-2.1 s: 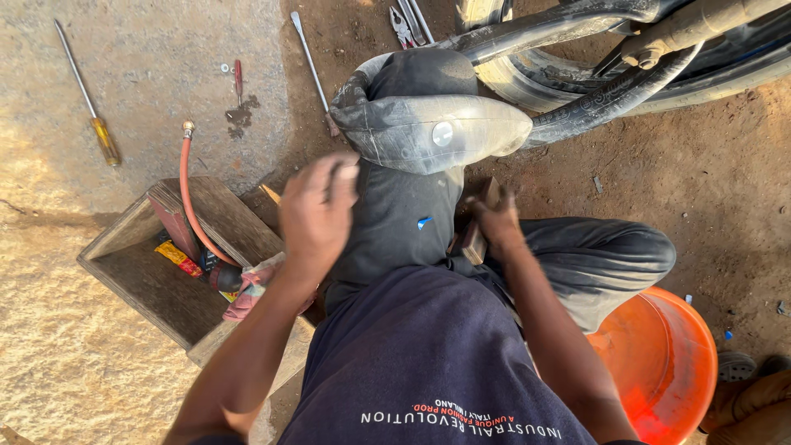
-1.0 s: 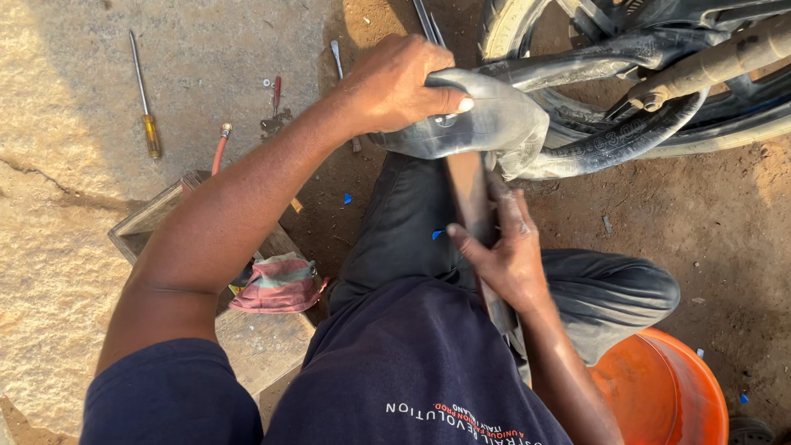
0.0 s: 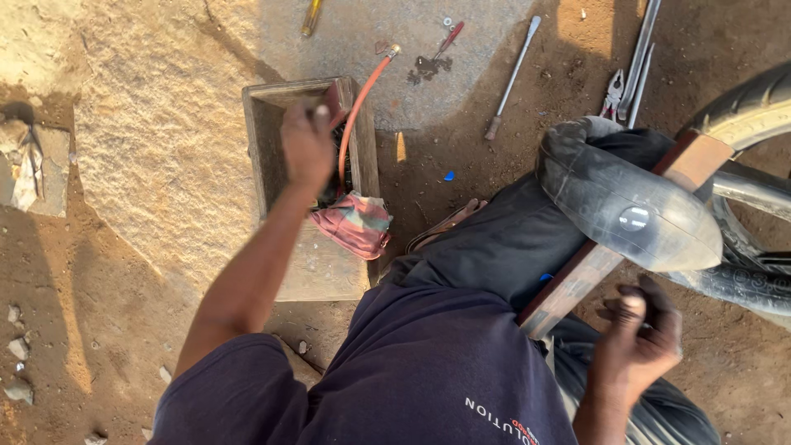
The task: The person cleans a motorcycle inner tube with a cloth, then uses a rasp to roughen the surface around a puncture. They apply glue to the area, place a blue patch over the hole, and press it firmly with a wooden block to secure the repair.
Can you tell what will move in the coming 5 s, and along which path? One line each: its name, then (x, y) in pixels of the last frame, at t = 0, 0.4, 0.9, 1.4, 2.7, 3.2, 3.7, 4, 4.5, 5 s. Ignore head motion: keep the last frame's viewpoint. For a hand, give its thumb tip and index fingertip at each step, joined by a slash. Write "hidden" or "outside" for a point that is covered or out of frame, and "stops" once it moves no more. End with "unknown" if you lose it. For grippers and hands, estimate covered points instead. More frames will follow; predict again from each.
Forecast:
grey rubber inner tube: (634, 213) (634, 213) (634, 213) (634, 213) (634, 213) (634, 213) (634, 213) (634, 213) (634, 213) (606, 177)
flat-tipped metal lever: (513, 77) (513, 77) (513, 77) (513, 77) (513, 77) (513, 77) (506, 63) (507, 58) (659, 243) (563, 268)
orange air hose: (352, 114) (352, 114) (352, 114) (356, 91) (357, 96) (364, 72) stops
left hand: (335, 106)/(328, 105) (349, 199)/(337, 184) (354, 196)/(353, 178) (311, 135)/(301, 122) (354, 180)/(355, 180) (373, 162)/(354, 156) (506, 97)/(487, 82) (517, 77)/(510, 92) (540, 253)/(540, 209) (603, 131)/(620, 92)
right hand: (630, 289)/(641, 282) (585, 300)/(594, 290) (569, 298)/(581, 288) (565, 306)/(572, 303) (550, 298)/(562, 281) (545, 295)/(552, 281) (541, 286)/(555, 269) (575, 279)/(583, 266) (622, 244)/(637, 219) (562, 275)/(575, 255)

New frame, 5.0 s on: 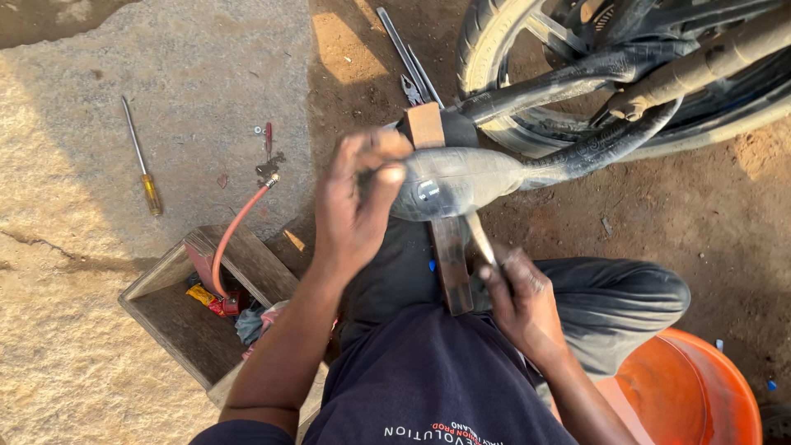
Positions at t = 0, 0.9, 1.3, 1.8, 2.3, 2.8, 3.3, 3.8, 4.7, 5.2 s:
grey rubber inner tube: (447, 182) (452, 183) (446, 186) (449, 191) (450, 191) (448, 189) (447, 193) (449, 189) (451, 194) (451, 200)
flat-tipped metal lever: (488, 253) (472, 287) (484, 242) (470, 241) (459, 236) (461, 236) (459, 241) (456, 235) (457, 241) (460, 251)
left hand: (399, 174)/(391, 139) (429, 190)/(429, 183) (421, 195)/(408, 155) (432, 215)/(430, 187) (430, 220)/(429, 190) (426, 217)/(425, 183) (427, 223)/(427, 187) (429, 224)/(431, 185) (426, 233)/(434, 188) (424, 238)/(432, 192)
right hand: (480, 270)/(476, 248) (481, 284)/(447, 282) (479, 264)/(473, 224) (462, 267)/(451, 215) (456, 255)/(446, 206) (454, 255)/(444, 208) (455, 260)/(440, 207) (459, 256)/(438, 206) (469, 272)/(435, 217) (470, 277)/(435, 224)

